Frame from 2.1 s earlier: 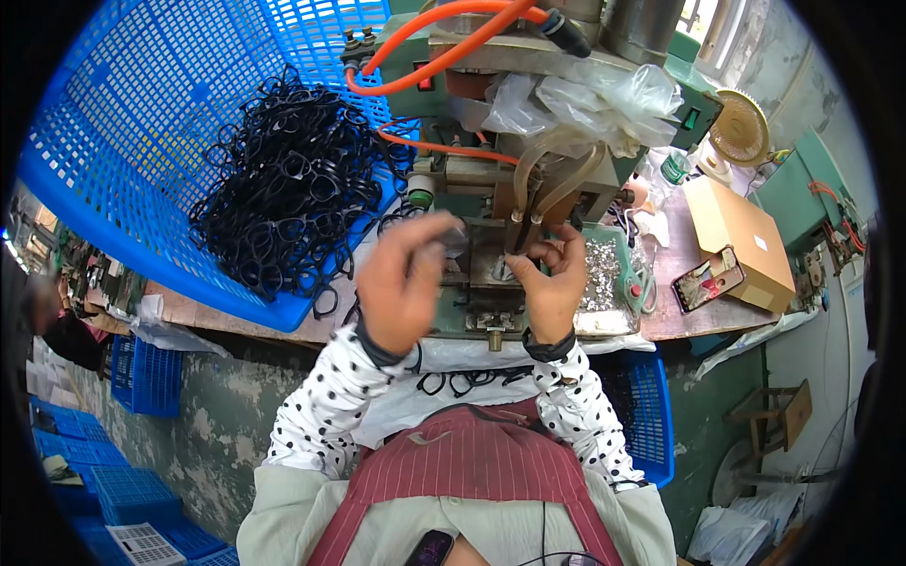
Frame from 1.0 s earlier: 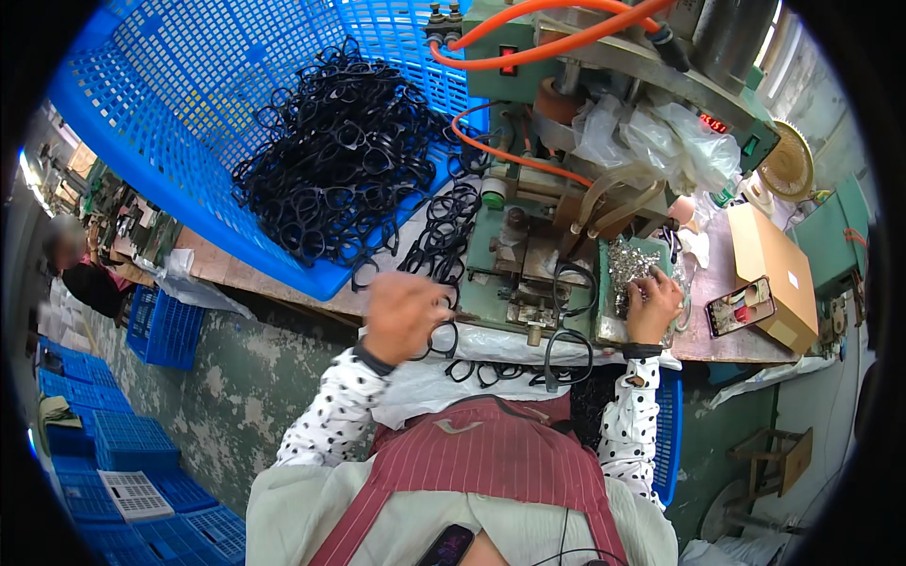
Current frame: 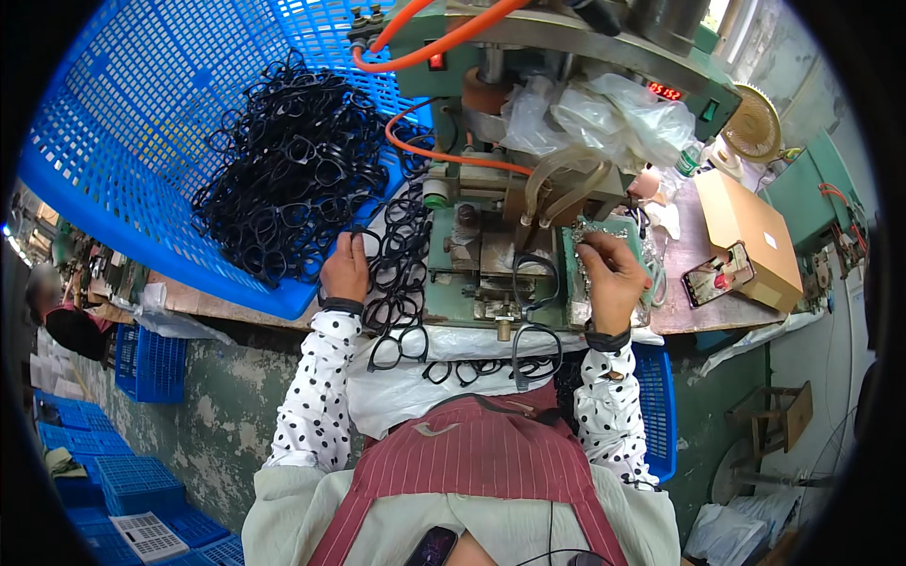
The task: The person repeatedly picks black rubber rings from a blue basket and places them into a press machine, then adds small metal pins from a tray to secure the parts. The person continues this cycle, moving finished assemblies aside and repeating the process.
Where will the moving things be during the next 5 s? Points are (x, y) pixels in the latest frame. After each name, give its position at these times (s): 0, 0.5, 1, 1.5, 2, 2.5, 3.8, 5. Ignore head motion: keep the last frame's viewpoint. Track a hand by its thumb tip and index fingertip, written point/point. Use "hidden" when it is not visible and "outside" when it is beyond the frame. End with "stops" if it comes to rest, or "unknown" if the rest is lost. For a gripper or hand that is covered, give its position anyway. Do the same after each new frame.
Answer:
black eyeglass frame: (362, 243) (414, 178) (531, 322) (544, 317) (542, 315) (542, 315) hidden hidden
black eyeglass frame: hidden hidden hidden hidden hidden (369, 246) (426, 191) (538, 316)
left hand: (358, 237)/(356, 242) (420, 187)/(433, 172) (518, 333)/(552, 318) (521, 327)/(558, 315) (402, 292)/(387, 273) (385, 253)/(375, 261) (442, 204)/(450, 185) (380, 296)/(399, 292)
right hand: (581, 249)/(588, 238) (527, 251)/(553, 227) (580, 237)/(604, 215) (606, 269)/(615, 267) (614, 264)/(617, 263) (610, 261)/(611, 253) (528, 244)/(558, 208) (624, 263)/(624, 261)

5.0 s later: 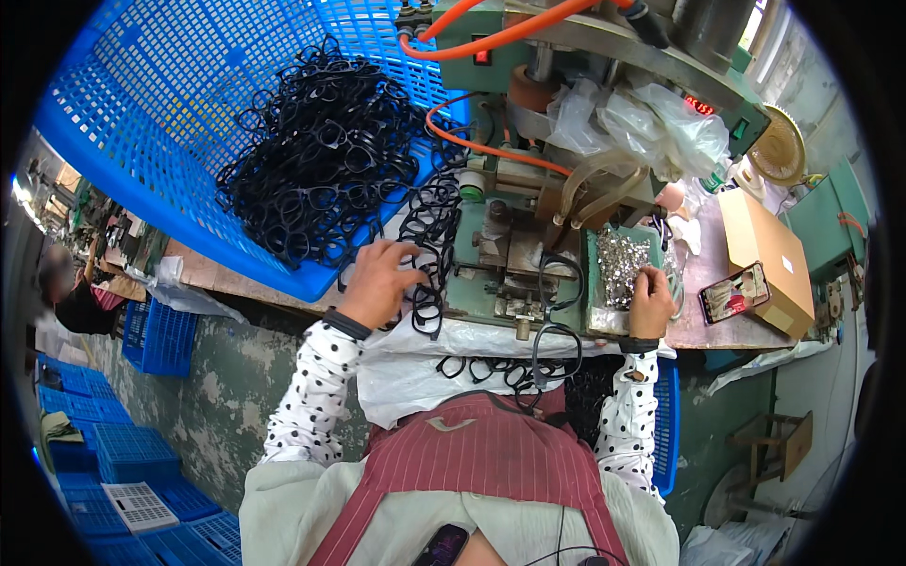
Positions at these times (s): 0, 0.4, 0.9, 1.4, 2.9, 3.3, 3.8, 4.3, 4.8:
black eyeglass frame: hidden (397, 249) (531, 280) (550, 329) (557, 317) (557, 317) hidden hidden hidden
black eyeglass frame: hidden hidden hidden hidden (397, 278) (416, 249) (474, 280) (554, 317) (554, 320)
small metal pin: hidden (629, 266) (567, 260) (546, 248) hidden hidden hidden hidden hidden
left hand: (402, 285)/(422, 282) (402, 235)/(409, 235) (551, 319)/(575, 301) (551, 351)/(580, 332) (377, 298)/(374, 289) (423, 251)/(417, 251) (481, 277)/(487, 254) (544, 327)/(576, 315) (462, 227)/(455, 205)
right hand: (644, 273)/(645, 271) (630, 268)/(633, 266) (568, 265)/(578, 242) (556, 248)/(591, 216) (629, 266)/(632, 262) (581, 265)/(580, 251) (553, 244)/(585, 215) (624, 274)/(636, 265) (629, 268)/(634, 265)

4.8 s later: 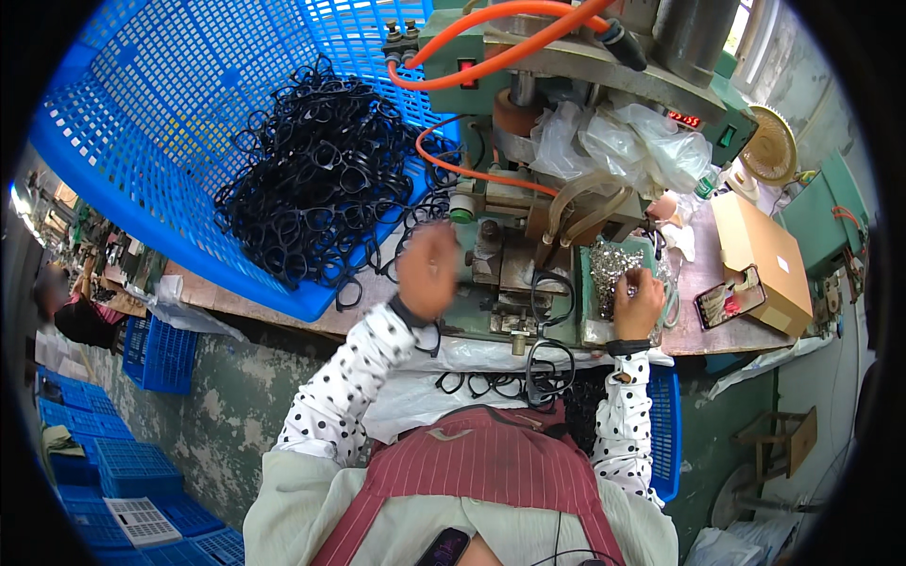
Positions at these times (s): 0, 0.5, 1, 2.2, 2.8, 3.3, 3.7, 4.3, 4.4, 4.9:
black eyeglass frame: hidden (414, 214) (417, 230) (551, 332) (547, 332) (547, 332) (547, 332) hidden hidden hidden
black eyeglass frame: hidden hidden hidden hidden hidden (390, 225) (459, 274) (547, 331) stops
small metal pin: hidden hidden hidden hidden hidden (615, 276) (559, 268) hidden hidden hidden
left hand: (454, 246)/(447, 225) (399, 193)/(410, 198) (420, 241)/(421, 229) (536, 344)/(574, 332) (428, 206)/(413, 200) (397, 222)/(392, 224) (451, 271)/(453, 255) (535, 344)/(569, 331) stops
right hand: (623, 279)/(627, 276) (628, 276)/(629, 272) (582, 276)/(582, 263) (620, 292)/(632, 288) (630, 281)/(633, 280) (616, 279)/(618, 274) (563, 281)/(570, 259) (601, 262)/(621, 240) (627, 275)/(640, 264) (612, 285)/(624, 283)

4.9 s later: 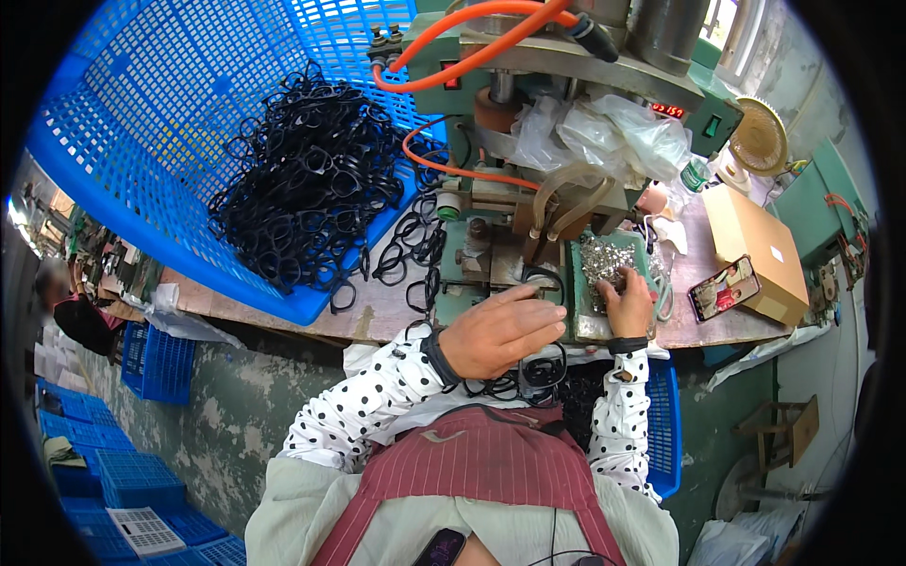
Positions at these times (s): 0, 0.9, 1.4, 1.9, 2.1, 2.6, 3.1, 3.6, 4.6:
black eyeglass frame: hidden (388, 231) (443, 274) (445, 187) (528, 319) (544, 329) (545, 328) (545, 328) hidden
black eyeglass frame: hidden hidden hidden hidden hidden hidden hidden (430, 238) (465, 279)
left hand: (529, 343)/(558, 331) (393, 235)/(378, 223) (436, 263)/(433, 240) (450, 214)/(458, 199) (515, 327)/(543, 309) (529, 341)/(560, 328) (456, 261)/(454, 247) (445, 248)/(426, 248) (475, 322)/(492, 295)
right hand: (606, 282)/(618, 279) (617, 277)/(619, 270) (547, 269)/(568, 244) (536, 258)/(572, 228) (541, 259)/(574, 226) (615, 293)/(631, 286) (629, 279)/(631, 275) (626, 281)/(628, 277) (537, 260)/(570, 226)

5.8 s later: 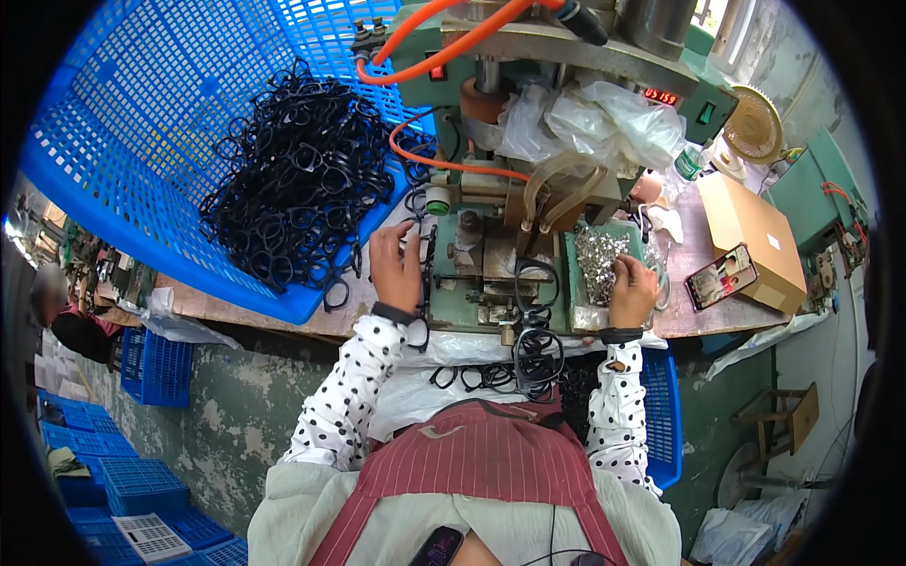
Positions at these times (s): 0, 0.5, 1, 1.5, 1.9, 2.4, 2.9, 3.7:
black eyeglass frame: hidden (395, 233) (430, 252) (529, 317) (536, 320) stops
black eyeglass frame: (416, 316) (416, 316) (416, 316) (416, 316) (416, 316) (416, 316) (416, 316) (394, 257)
small metal pin: hidden (609, 253) (538, 258) hidden hidden hidden hidden hidden
left hand: (422, 245)/(414, 231) (395, 230)/(394, 223) (427, 253)/(424, 228) (517, 335)/(549, 320) (526, 332)/(558, 315) (443, 253)/(423, 240) (381, 247)/(382, 250) (389, 260)/(399, 260)
right hand: (616, 263)/(620, 260) (613, 259)/(613, 254) (540, 268)/(557, 243) (560, 245)/(585, 220) (613, 281)/(624, 277) (607, 268)/(616, 269) (621, 263)/(624, 260) (603, 258)/(606, 252)

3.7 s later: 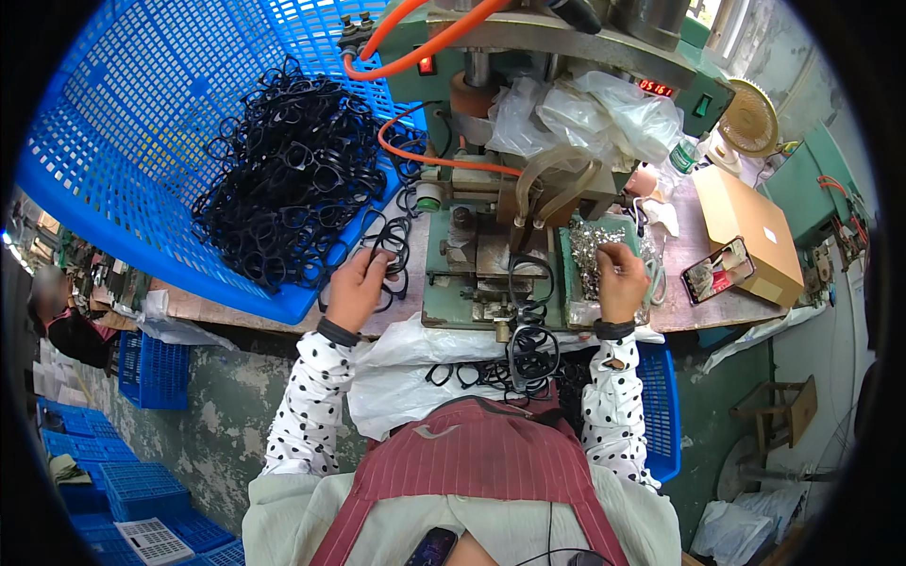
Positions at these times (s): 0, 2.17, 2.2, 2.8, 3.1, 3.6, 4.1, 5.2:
black eyeglass frame: (388, 255) (531, 316) (531, 316) (531, 316) (531, 316) hidden hidden hidden
black eyeglass frame: hidden (365, 245) (365, 245) (374, 238) (372, 232) (445, 273) (394, 189) (535, 315)
left hand: (383, 258)/(392, 257) (485, 321)/(487, 289) (455, 283)/(450, 263) (384, 249)/(377, 243) (372, 235)/(365, 232) (455, 296)/(465, 275) (421, 217)/(428, 195) (433, 298)/(441, 282)
right hand: (599, 254)/(602, 247) (608, 247)/(611, 247) (609, 247)/(611, 247) (608, 251)/(608, 247) (563, 258)/(562, 246) (522, 243)/(552, 221) (521, 245)/(553, 213) (615, 264)/(618, 260)

